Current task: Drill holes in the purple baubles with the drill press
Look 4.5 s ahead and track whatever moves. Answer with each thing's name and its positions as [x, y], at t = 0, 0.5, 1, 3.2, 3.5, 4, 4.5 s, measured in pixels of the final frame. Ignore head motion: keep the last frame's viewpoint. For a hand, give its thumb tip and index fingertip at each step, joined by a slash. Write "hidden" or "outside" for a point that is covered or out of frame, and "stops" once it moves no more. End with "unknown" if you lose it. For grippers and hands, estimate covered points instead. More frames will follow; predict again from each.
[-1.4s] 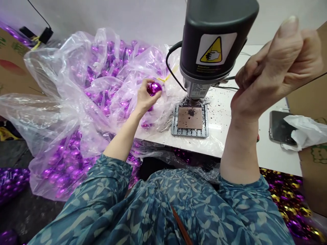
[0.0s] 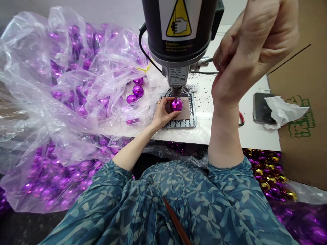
drill press feed lever: [209, 60] [207, 65] [207, 69] [211, 56] [210, 57] [210, 59] [209, 60]
purple faceted bauble: [138, 91] [138, 91] [138, 91] [159, 102] [170, 103] [176, 104] [177, 105]
left hand: [179, 112]/[173, 100] [182, 113]/[175, 100] [182, 113]/[175, 100] [164, 104]/[161, 95] [173, 107]/[168, 99] [178, 111]/[173, 99] [178, 113]/[174, 100]
right hand: outside/[235, 30] [244, 34]/[218, 69] [224, 75]/[223, 91] outside/[243, 9] outside/[251, 6] outside/[239, 28] unknown

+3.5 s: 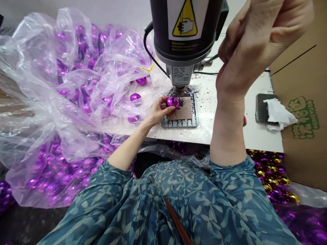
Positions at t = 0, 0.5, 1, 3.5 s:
purple faceted bauble: [173, 103] [178, 104] [180, 105] hidden
left hand: [175, 107]/[171, 99] [180, 111]/[175, 99] [180, 113]/[177, 100] [173, 142]/[175, 137]
right hand: outside/[256, 7] outside/[243, 29] unknown

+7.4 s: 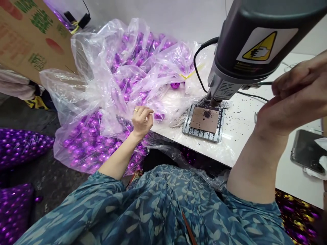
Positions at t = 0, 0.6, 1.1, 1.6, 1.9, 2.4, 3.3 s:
purple faceted bauble: [159, 116] [160, 102] [162, 101] [165, 99] [167, 86] [190, 109] [203, 114]
left hand: [149, 113]/[155, 112] [158, 114]/[158, 115] [161, 105]/[165, 103] [162, 103]/[167, 97] [173, 92]/[171, 79] [190, 104]/[189, 104] [205, 119]/[201, 108]

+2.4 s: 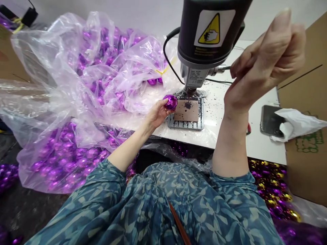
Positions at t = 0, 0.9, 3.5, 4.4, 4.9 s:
purple faceted bauble: [152, 81] [152, 81] [152, 81] [160, 85] [181, 105]
purple faceted bauble: [170, 103] [184, 106] hidden hidden hidden
left hand: [169, 97]/[169, 98] [187, 110]/[182, 100] [176, 138]/[176, 137] [158, 78]/[161, 78] [183, 108]/[182, 98]
right hand: [283, 21]/[252, 56] [280, 25]/[247, 25] unknown

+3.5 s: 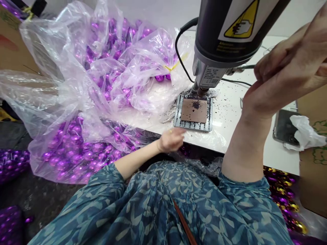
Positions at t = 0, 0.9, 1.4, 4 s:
purple faceted bauble: [160, 78] [167, 82] [189, 105] [194, 152]
left hand: [181, 138]/[182, 137] [167, 75]/[169, 75] [191, 108]/[190, 97] [190, 160]/[196, 157]

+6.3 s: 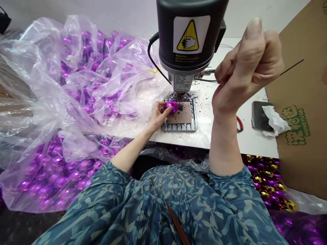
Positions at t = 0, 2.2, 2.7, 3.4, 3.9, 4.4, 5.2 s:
drill press feed lever: [212, 71] [211, 76] [209, 79] [213, 69] [212, 68] [213, 68] [211, 70]
purple faceted bauble: [172, 107] [179, 110] [179, 110] [185, 153] hidden hidden hidden
left hand: [172, 106]/[166, 104] [182, 116]/[177, 105] [183, 117]/[177, 105] [182, 156]/[190, 158] [151, 97]/[148, 90] [128, 114]/[134, 112] [164, 102]/[165, 98]
right hand: [261, 23]/[228, 69] [235, 73]/[226, 95] [219, 94]/[218, 109] [261, 19]/[230, 40] [252, 7]/[244, 50] [248, 10]/[233, 32] [260, 11]/[237, 56]

